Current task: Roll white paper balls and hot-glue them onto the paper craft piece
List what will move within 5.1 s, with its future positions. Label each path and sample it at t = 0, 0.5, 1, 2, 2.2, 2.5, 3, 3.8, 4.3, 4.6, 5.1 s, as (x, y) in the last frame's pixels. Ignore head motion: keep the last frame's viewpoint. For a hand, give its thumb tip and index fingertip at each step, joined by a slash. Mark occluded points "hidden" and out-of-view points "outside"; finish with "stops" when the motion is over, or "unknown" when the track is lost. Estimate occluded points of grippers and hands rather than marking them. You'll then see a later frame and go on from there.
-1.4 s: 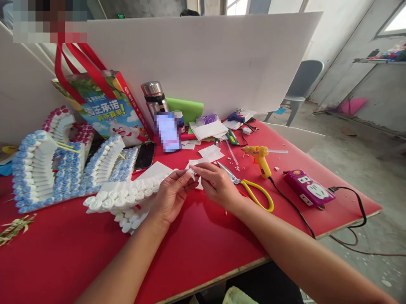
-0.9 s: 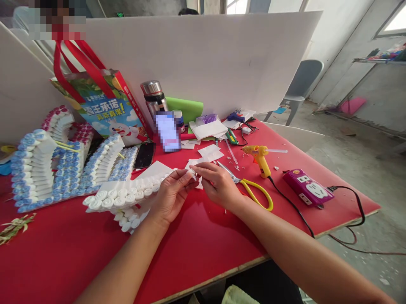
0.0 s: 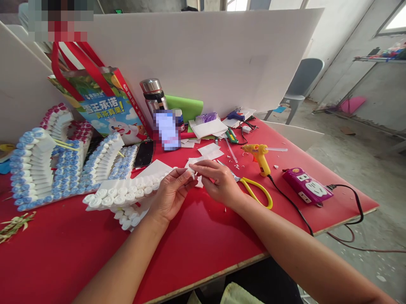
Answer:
left hand: (190, 173)/(188, 171) (189, 172)/(188, 163) (191, 172)/(190, 166) (193, 174)/(191, 167) (194, 175)/(192, 168) (194, 176)/(193, 167) (193, 175)/(193, 167) (199, 178)/(197, 171) (199, 177)/(198, 172) (195, 175)/(195, 166) (197, 177)/(195, 171)
right hand: (206, 176)/(187, 168) (206, 175)/(190, 166) (206, 175)/(195, 171) (203, 165)/(210, 167) (208, 159)/(207, 166) (206, 158)/(207, 162) (217, 147)/(220, 169) (198, 172)/(205, 172) (197, 175)/(203, 175) (209, 160)/(206, 160) (223, 162)/(216, 161)

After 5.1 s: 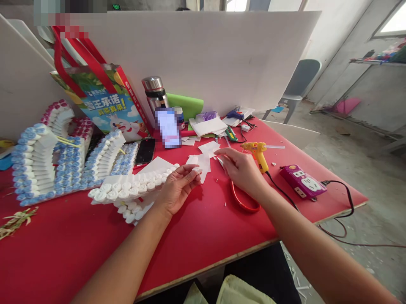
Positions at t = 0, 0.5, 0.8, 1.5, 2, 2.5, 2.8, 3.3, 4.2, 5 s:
small white paper ball: (197, 170) (200, 172) (199, 173) (202, 172) (200, 172) (200, 173) (200, 173) (200, 173) (206, 180) (209, 189)
scissors with yellow and red handles: (239, 185) (237, 179) (236, 179) (238, 180) (246, 180) (227, 187) (225, 187) (223, 186) (241, 178) (249, 179)
left hand: (198, 172)/(196, 166) (200, 175)/(199, 168) (200, 176)/(199, 169) (203, 175)/(197, 168) (201, 174)/(195, 171) (200, 174)/(197, 169) (203, 176)/(200, 172) (202, 175)/(200, 172) (205, 182)/(209, 164) (208, 191)/(216, 171)
right hand: (223, 159)/(216, 157) (246, 194)/(242, 182) (242, 189)/(243, 182) (245, 192)/(244, 184) (241, 197)/(241, 176) (222, 215)/(223, 183) (220, 212)/(222, 183) (217, 206)/(220, 182) (242, 185)/(244, 177) (213, 169)/(212, 162)

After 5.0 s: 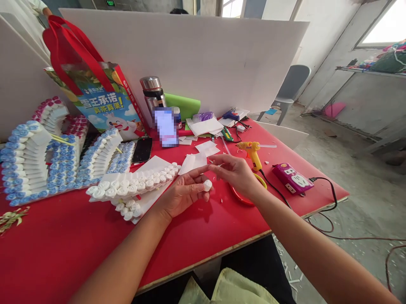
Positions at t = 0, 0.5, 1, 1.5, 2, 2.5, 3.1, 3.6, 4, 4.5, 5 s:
small white paper ball: (207, 185) (206, 184) (213, 187) (214, 188) (212, 186) (209, 184) (208, 184) (208, 183) (207, 182) (202, 174) (204, 173)
left hand: (206, 187)/(214, 168) (204, 185)/(214, 170) (215, 191)/(216, 171) (215, 190)/(216, 170) (212, 188)/(216, 171) (208, 186)/(215, 170) (206, 186)/(214, 172) (205, 185)/(215, 172) (204, 184)/(213, 172) (199, 178)/(206, 167) (203, 175)/(206, 166)
right hand: (211, 166)/(210, 160) (213, 163)/(218, 174) (215, 172)/(214, 172) (213, 173)/(215, 170) (214, 173)/(214, 172) (213, 173)/(214, 173) (215, 173)/(215, 176) (214, 172)/(215, 175) (215, 172)/(214, 175) (223, 162)/(226, 172) (205, 183)/(211, 185)

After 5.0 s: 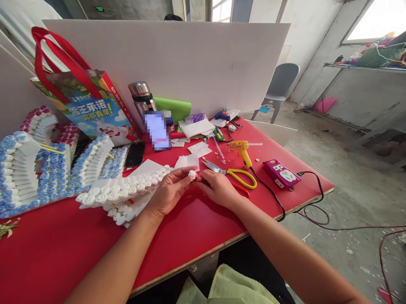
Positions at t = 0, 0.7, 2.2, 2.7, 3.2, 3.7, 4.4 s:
small white paper ball: (192, 175) (183, 180) (188, 186) hidden hidden hidden hidden
square white paper sheet: (187, 163) (186, 166) (191, 165) (188, 200) (185, 187) (185, 185) (190, 192)
left hand: (192, 177)/(195, 168) (190, 184)/(193, 176) (182, 168)/(185, 157) (179, 170)/(189, 170) (181, 169)/(183, 169) (179, 169)/(179, 168) (185, 170)/(187, 165)
right hand: (195, 184)/(201, 186) (193, 158)/(200, 164) (195, 159)/(200, 156) (195, 158)/(197, 159) (184, 173)/(183, 172) (184, 170)/(181, 167) (192, 157)/(191, 157)

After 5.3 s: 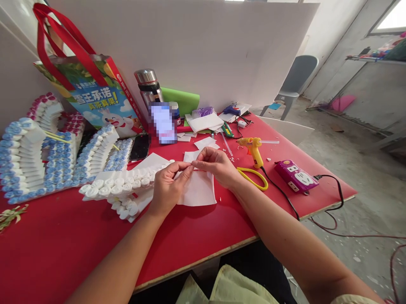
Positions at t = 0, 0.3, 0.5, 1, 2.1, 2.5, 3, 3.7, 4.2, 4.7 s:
square white paper sheet: (197, 187) (198, 186) (197, 186) (200, 176) (209, 177) (207, 174) (208, 177) (209, 172) stops
left hand: (193, 168)/(193, 168) (191, 169)/(191, 168) (186, 166)/(187, 172) (182, 158)/(184, 152) (189, 173)/(194, 171) (182, 165)/(196, 159) (197, 171)/(198, 168) (181, 160)/(180, 165) (184, 165)/(179, 167) (185, 161)/(192, 162)
right hand: (192, 165)/(202, 163) (192, 166)/(200, 164) (198, 153)/(202, 162) (196, 168)/(203, 171) (208, 163)/(204, 164) (210, 165)/(205, 166) (211, 165)/(205, 168) (207, 163)/(211, 161) (205, 164)/(210, 160) (202, 165)/(207, 163)

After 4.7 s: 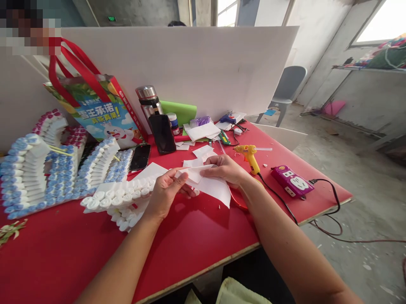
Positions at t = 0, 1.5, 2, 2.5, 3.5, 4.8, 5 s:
square white paper sheet: (207, 182) (204, 184) (203, 180) (208, 183) (208, 186) (218, 196) (218, 194)
left hand: (184, 171)/(191, 171) (182, 177)/(188, 170) (177, 172)/(188, 170) (190, 177)/(194, 172) (188, 178)/(191, 175) (189, 180)/(191, 176) (192, 179)/(193, 176)
right hand: (201, 174)/(206, 172) (202, 173)/(196, 164) (209, 171)/(202, 171) (207, 168)/(201, 166) (203, 167)/(199, 171) (198, 164)/(192, 175) (191, 184)/(193, 189)

